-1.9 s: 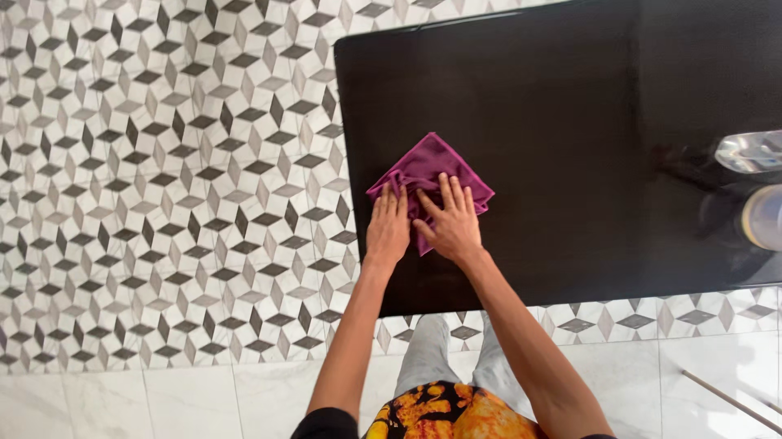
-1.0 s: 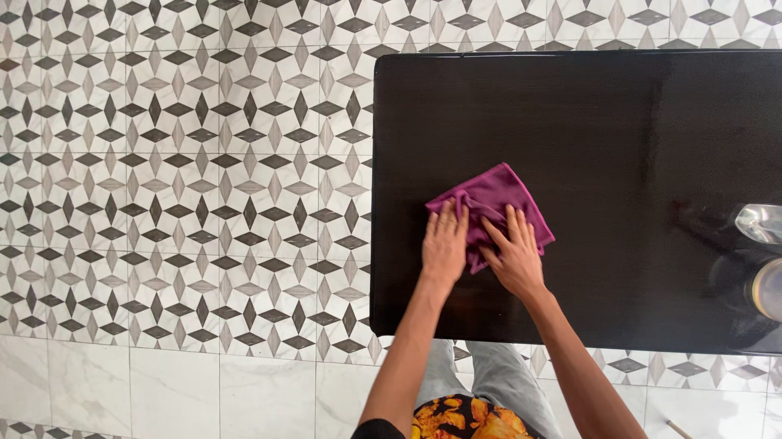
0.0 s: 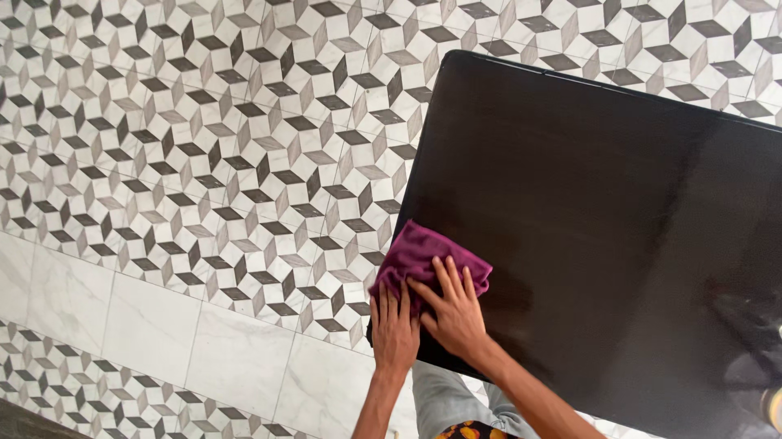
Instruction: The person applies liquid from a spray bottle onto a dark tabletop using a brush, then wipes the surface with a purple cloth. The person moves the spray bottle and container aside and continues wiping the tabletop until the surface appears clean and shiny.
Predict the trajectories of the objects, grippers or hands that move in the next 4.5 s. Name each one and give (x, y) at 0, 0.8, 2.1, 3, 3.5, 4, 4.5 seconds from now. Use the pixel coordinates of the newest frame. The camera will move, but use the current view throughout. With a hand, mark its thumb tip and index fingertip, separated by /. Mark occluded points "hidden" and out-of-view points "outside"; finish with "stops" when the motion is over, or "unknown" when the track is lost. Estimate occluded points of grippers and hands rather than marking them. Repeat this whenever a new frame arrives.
purple cloth: (428, 265) (470, 89) (496, 73) (490, 197) (483, 107) (592, 149) (463, 246)
left hand: (418, 312)/(402, 280) (454, 135)/(441, 94) (473, 116)/(464, 66) (455, 246)/(456, 198) (457, 146)/(450, 104) (555, 177)/(568, 143) (426, 287)/(429, 254)
right hand: (425, 313)/(412, 278) (459, 130)/(452, 90) (491, 111)/(490, 75) (477, 242)/(482, 208) (474, 142)/(479, 116) (569, 187)/(587, 160) (445, 290)/(449, 263)

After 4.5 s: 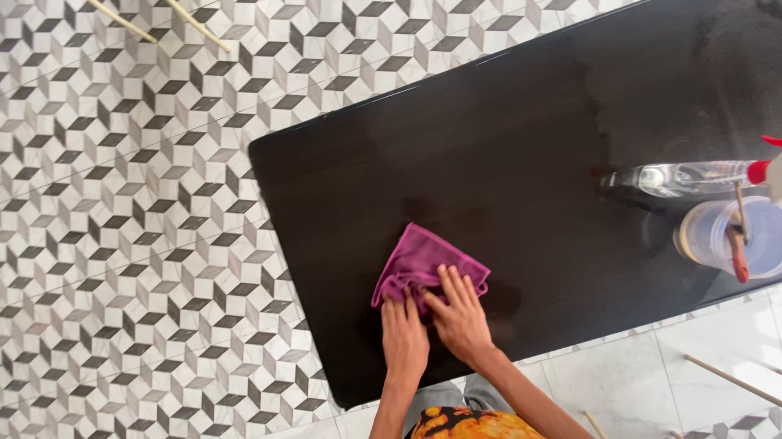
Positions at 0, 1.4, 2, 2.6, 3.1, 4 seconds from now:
purple cloth: (429, 267) (320, 118) (316, 100) (366, 71) (437, 56) (501, 131)
left hand: (420, 321)/(405, 290) (330, 166)/(301, 137) (323, 135)/(298, 106) (367, 107)/(348, 74) (432, 97)/(419, 59) (484, 176)/(482, 130)
right hand: (436, 314)/(424, 289) (330, 154)/(316, 131) (324, 122)/(315, 104) (374, 97)/(367, 76) (440, 87)/(437, 62) (498, 169)/(501, 144)

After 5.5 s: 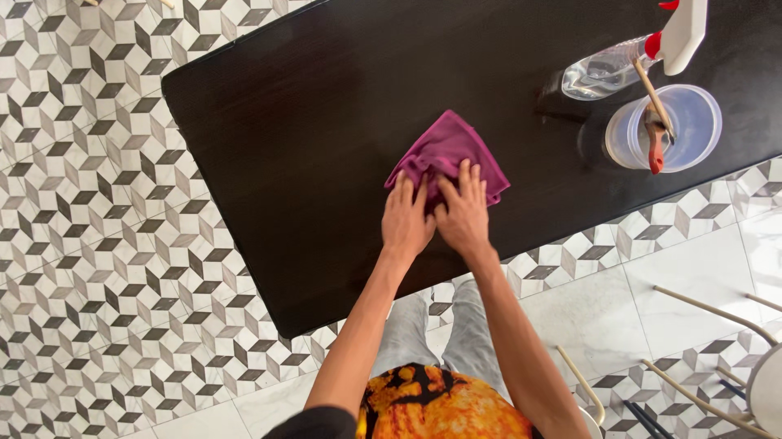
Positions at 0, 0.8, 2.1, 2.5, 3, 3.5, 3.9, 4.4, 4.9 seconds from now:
purple cloth: (447, 160) (519, 175) (464, 159) (373, 140) (391, 229) (398, 180) (343, 197) (390, 263) (401, 200)
left hand: (430, 214)/(423, 176) (489, 225)/(494, 186) (447, 199)/(440, 170) (369, 185)/(353, 159) (399, 272)/(380, 250) (395, 219)/(381, 196) (346, 239)/(327, 217) (385, 307)/(376, 284) (390, 230)/(385, 207)
right hand: (440, 204)/(441, 176) (510, 215)/(517, 186) (468, 198)/(467, 172) (380, 175)/(376, 152) (414, 259)/(399, 244) (412, 211)/(404, 192) (357, 225)/(345, 210) (417, 294)/(403, 283) (394, 243)/(400, 210)

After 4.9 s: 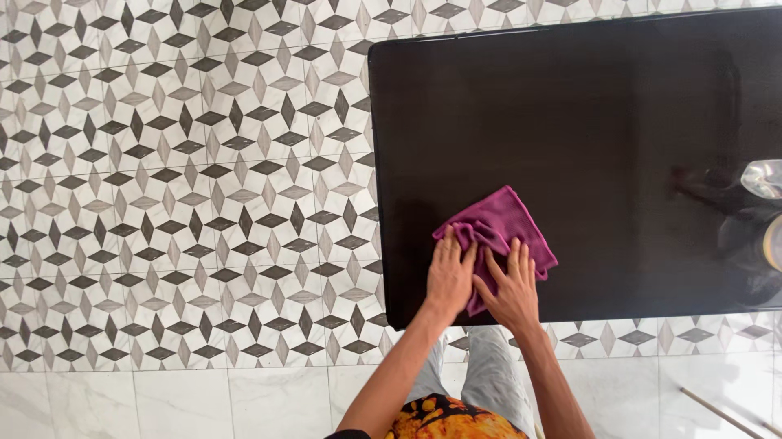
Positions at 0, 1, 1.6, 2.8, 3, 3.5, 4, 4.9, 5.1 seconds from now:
purple cloth: (494, 238) (423, 135) (461, 120) (407, 57) (421, 52) (496, 124) (438, 203) (463, 44) (484, 45)
left hand: (472, 265)/(473, 240) (418, 173)/(400, 144) (450, 159)/(443, 132) (396, 95)/(380, 64) (411, 82)/(397, 46) (472, 168)/(471, 137) (426, 249)/(415, 221) (452, 77)/(442, 47) (471, 91)/(465, 56)
right hand: (474, 279)/(489, 248) (424, 176)/(418, 150) (458, 167)/(458, 135) (408, 85)/(400, 62) (424, 71)/(419, 46) (486, 173)/(491, 140) (433, 253)/(433, 221) (462, 76)/(460, 45) (483, 90)/(484, 58)

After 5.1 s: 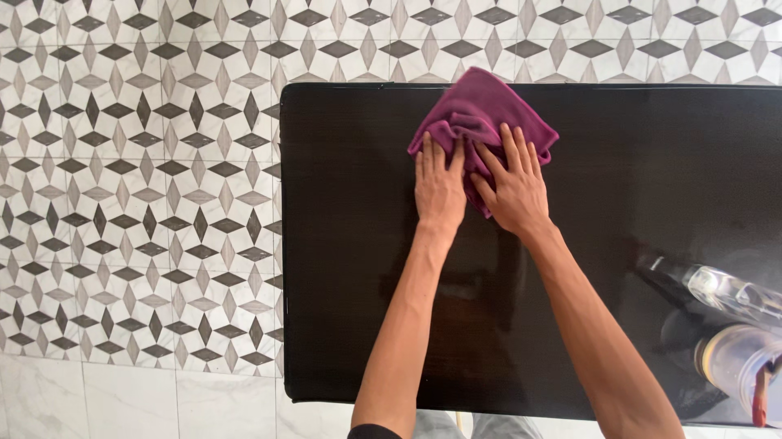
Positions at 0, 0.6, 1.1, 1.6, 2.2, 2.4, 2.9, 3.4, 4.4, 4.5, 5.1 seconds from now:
purple cloth: (480, 128) (467, 285) (456, 195) (500, 139) (538, 286) (522, 331) (485, 320) (489, 163) (535, 134) (540, 134) (521, 149)
left hand: (462, 171)/(459, 135) (450, 332)/(441, 301) (446, 239)/(436, 207) (485, 181)/(478, 144) (511, 325)/(512, 295) (499, 372)/(493, 342) (474, 358)/(462, 327) (477, 208)/(466, 171) (512, 144)/(521, 126) (525, 145)/(534, 123) (569, 150)/(563, 112)
right hand: (473, 179)/(479, 144) (457, 337)/(461, 304) (460, 242)/(456, 211) (505, 184)/(501, 150) (520, 341)/(532, 307) (509, 387)/(515, 352) (482, 370)/(483, 332) (489, 209)/(486, 176) (506, 190)/(538, 152) (512, 188)/(543, 148) (598, 374)/(649, 362)

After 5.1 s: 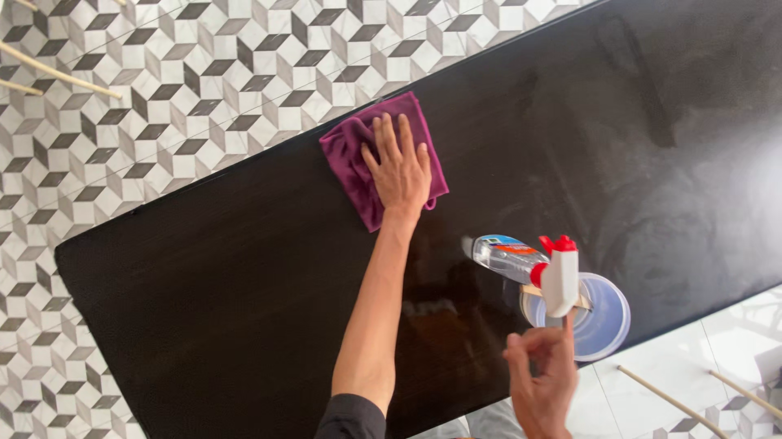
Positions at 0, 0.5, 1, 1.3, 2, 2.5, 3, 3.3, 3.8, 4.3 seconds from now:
purple cloth: (382, 159) (385, 160) (386, 168) (381, 167) (378, 196) (393, 274) (413, 360) (420, 381) (431, 385) (449, 386)
clear spray bottle with white and red trigger: (528, 266) (565, 259) (602, 244) stops
round plastic container holding brushes: (579, 316) (579, 316) (579, 316) (568, 318) (553, 313) (549, 312) (534, 299) (534, 299) (534, 299) (578, 313)
left hand: (424, 143)/(401, 113) (427, 142)/(405, 113) (420, 153)/(403, 123) (423, 153)/(404, 121) (424, 183)/(410, 154) (441, 260)/(427, 231) (461, 349)/(446, 323) (472, 372)/(456, 349) (484, 376)/(468, 351) (500, 377)/(484, 350)
right hand: (512, 338)/(549, 308) (576, 263)/(597, 243) (614, 285)/(675, 255) (627, 332)/(628, 326) (594, 322)/(592, 321) (599, 340)/(589, 336) (596, 389)/(581, 373) (582, 404)/(570, 386) (569, 358)/(563, 343) (613, 336)/(612, 322)

